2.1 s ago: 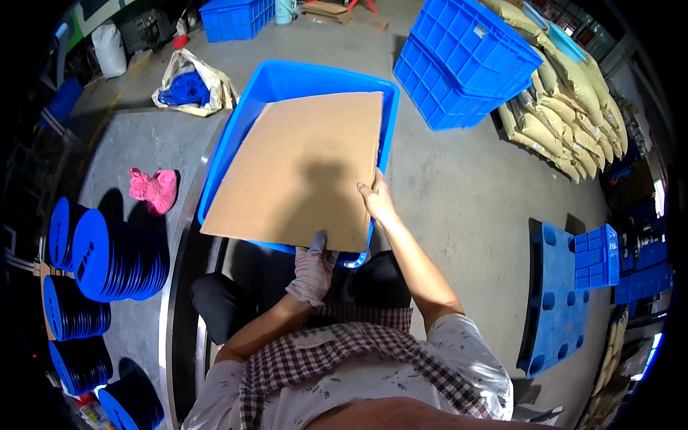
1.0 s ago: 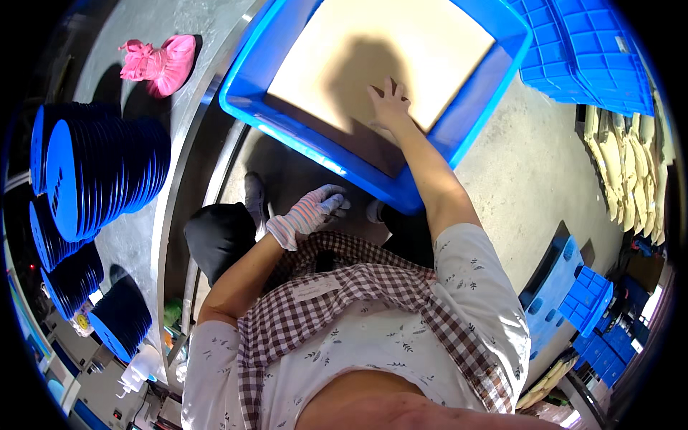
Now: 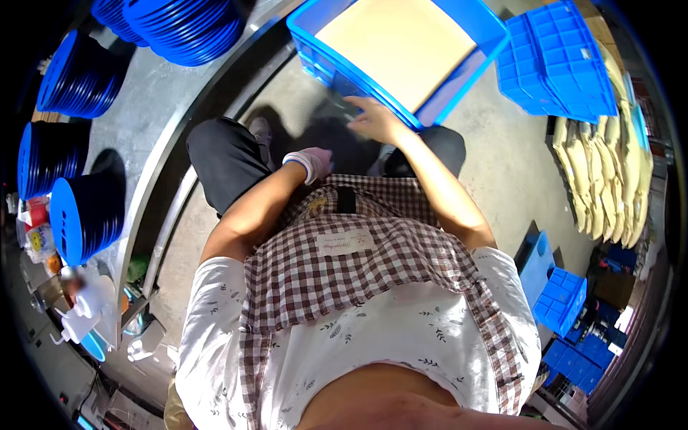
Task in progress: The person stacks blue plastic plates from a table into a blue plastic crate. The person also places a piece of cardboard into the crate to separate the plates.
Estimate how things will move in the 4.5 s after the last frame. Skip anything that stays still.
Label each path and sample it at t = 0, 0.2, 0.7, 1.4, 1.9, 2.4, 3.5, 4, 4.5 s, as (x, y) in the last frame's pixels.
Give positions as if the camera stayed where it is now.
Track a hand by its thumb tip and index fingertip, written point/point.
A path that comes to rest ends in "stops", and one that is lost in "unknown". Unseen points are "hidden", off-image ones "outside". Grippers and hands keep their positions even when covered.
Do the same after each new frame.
tall stack of blue plates: (183, 21) (183, 21) (183, 21) (183, 21) (192, 16) (185, 17) (322, 9) (317, 23) (345, 5)
pair of blue plates: hidden hidden hidden hidden hidden hidden hidden (371, 78) (387, 94)
left hand: (331, 168)/(326, 162) (325, 180)/(322, 177) (329, 182)/(326, 178) (264, 141)/(260, 139) (124, 26)/(153, 29) (116, 13)/(159, 14) (308, 39)/(341, 66) (327, 64)/(334, 76) (332, 85)/(341, 89)
right hand: (350, 125)/(345, 97) (328, 132)/(318, 102) (289, 152)/(280, 137) (315, 81)/(310, 64) outside outside (361, 17)/(366, 46) (349, 27)/(347, 38) (371, 107)/(374, 113)

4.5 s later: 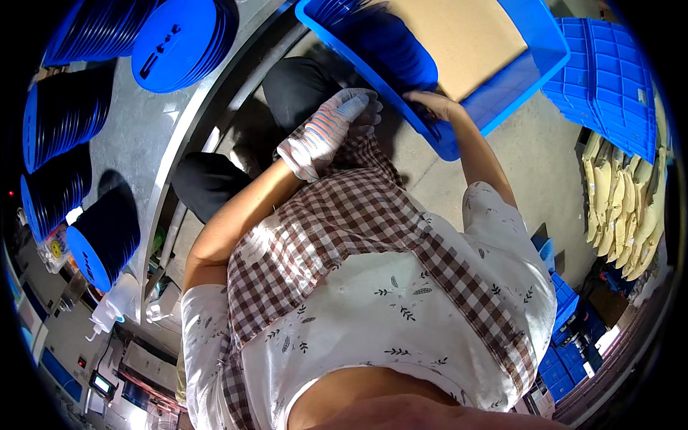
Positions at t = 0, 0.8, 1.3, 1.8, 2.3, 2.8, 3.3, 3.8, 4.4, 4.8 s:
tall stack of blue plates: (382, 45) (382, 45) (377, 39) (383, 33) (364, 15) (355, 18) (342, 12) stops
pair of blue plates: (425, 107) (426, 84) (249, 137) (273, 126) (270, 120) (276, 125) (340, 93) (392, 39) hidden hidden
short stack of blue plates: (183, 43) (183, 43) (183, 43) (183, 43) (183, 43) (183, 43) (183, 43) (183, 43) (189, 37) (238, 34)
left hand: (362, 94)/(372, 92) (347, 66)/(348, 62) (216, 151)/(226, 139) (228, 140)/(236, 125) (228, 136)/(236, 121) (231, 131)/(238, 117) (305, 75)/(317, 66) (271, 114)/(286, 108) (145, 57)/(155, 65) (194, 41)/(210, 47)
right hand: (403, 91)/(405, 93) (436, 44)/(413, 46) (411, 48)/(428, 48) (421, 53)/(419, 61) (376, 38)/(385, 37) outside (391, 48)/(383, 22) (399, 25)/(414, 24) outside outside

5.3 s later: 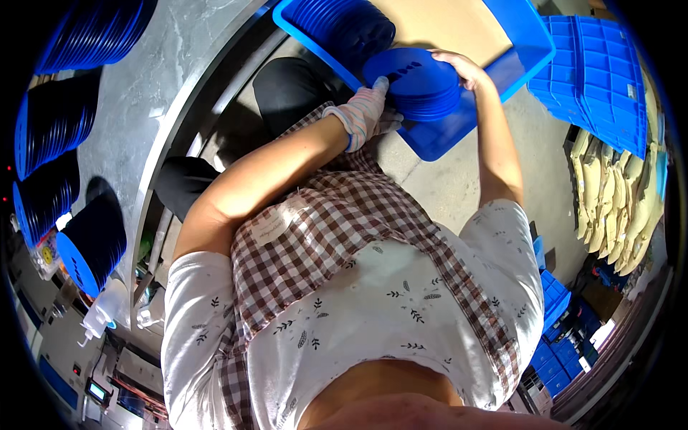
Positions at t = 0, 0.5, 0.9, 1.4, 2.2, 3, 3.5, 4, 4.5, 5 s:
short stack of blue plates: (415, 83) (396, 57) (376, 52) (371, 44) (357, 26) (357, 26) (357, 26) hidden hidden hidden
tall stack of blue plates: (89, 247) (89, 247) (89, 247) (97, 196) (121, 140) (408, 75) (400, 37) stops
small stack of blue plates: hidden hidden hidden hidden hidden (110, 219) (110, 219) (110, 219) (124, 151) hidden
left hand: (390, 75)/(390, 87) (308, 93)/(326, 93) (159, 179)/(157, 164) (74, 248)/(87, 218) (82, 167)/(100, 144) (374, 67)/(405, 100) (278, 99)/(305, 96) (104, 246)/(101, 254) (108, 191)/(107, 189) unknown
right hand: (429, 49)/(421, 50) (416, 30)/(418, 36) (361, 16)/(358, 9) (79, 147)/(84, 131) (134, 63)/(137, 61) (411, 42)/(422, 65) (420, 38)/(427, 48) (129, 148)/(126, 135) (133, 125)/(124, 100) unknown

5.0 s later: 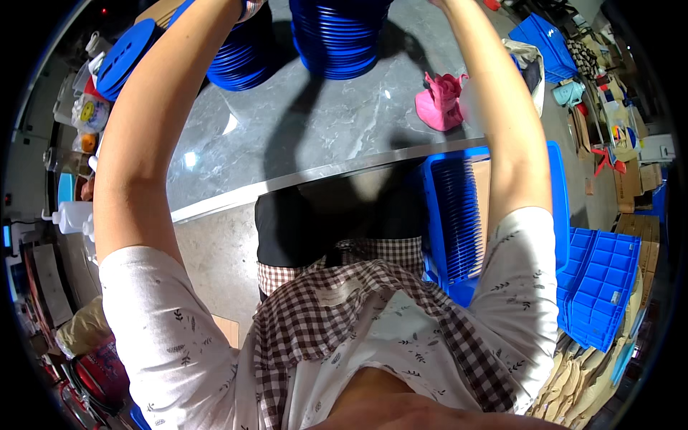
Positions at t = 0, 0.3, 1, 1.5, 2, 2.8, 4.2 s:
tall stack of blue plates: (462, 253) (462, 253) (462, 253) (462, 253) (462, 253) (460, 261) (432, 233)
small stack of blue plates: hidden hidden hidden (491, 260) (456, 255) hidden hidden
short stack of blue plates: (340, 9) (345, 14) (365, 53) (487, 281) (461, 271) (462, 293) (439, 261)
left hand: outside outside outside (474, 255)/(464, 261) (442, 260)/(428, 284) (401, 273)/(419, 266) (405, 236)/(410, 233)
right hand: outside outside outside (520, 253)/(518, 238) (476, 231)/(473, 240) (483, 209)/(467, 209) (461, 218)/(457, 218)

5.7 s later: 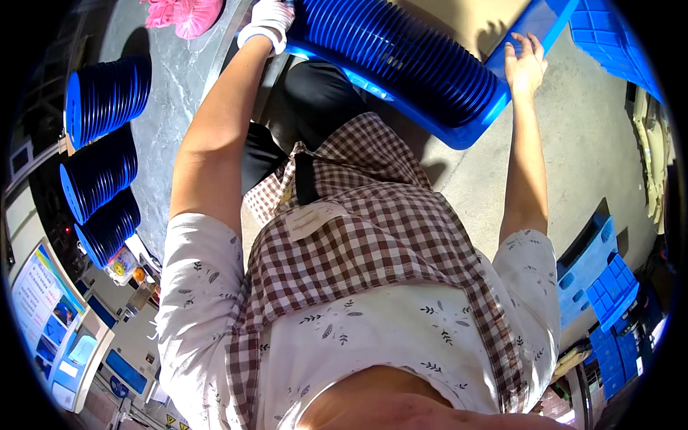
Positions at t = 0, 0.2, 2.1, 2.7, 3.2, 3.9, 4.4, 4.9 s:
left hand: outside outside (324, 3)/outside (337, 16)/(337, 4) (344, 19)/(363, 9) (364, 20)/(369, 7) (382, 27)/(389, 20) (397, 33)/(410, 26)
right hand: (507, 44)/(514, 33) (504, 41)/(510, 31) (503, 44)/(511, 34) (504, 45)/(510, 37) (502, 43)/(509, 35) (500, 41)/(507, 34) (501, 35)/(507, 33) (499, 31)/(506, 30)

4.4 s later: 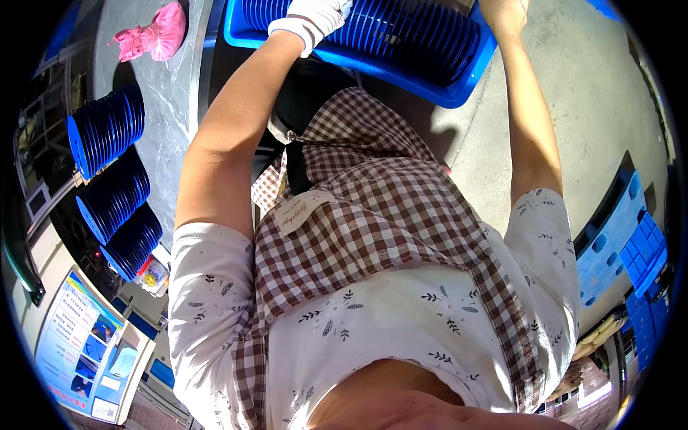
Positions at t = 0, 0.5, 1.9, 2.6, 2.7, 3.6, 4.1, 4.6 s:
left hand: outside (365, 1)/outside (388, 18)/(404, 8) (414, 26)/(416, 5) (413, 31)/(427, 14) (441, 40)/(433, 21) (442, 45)/(458, 31) (451, 48)/(456, 35)

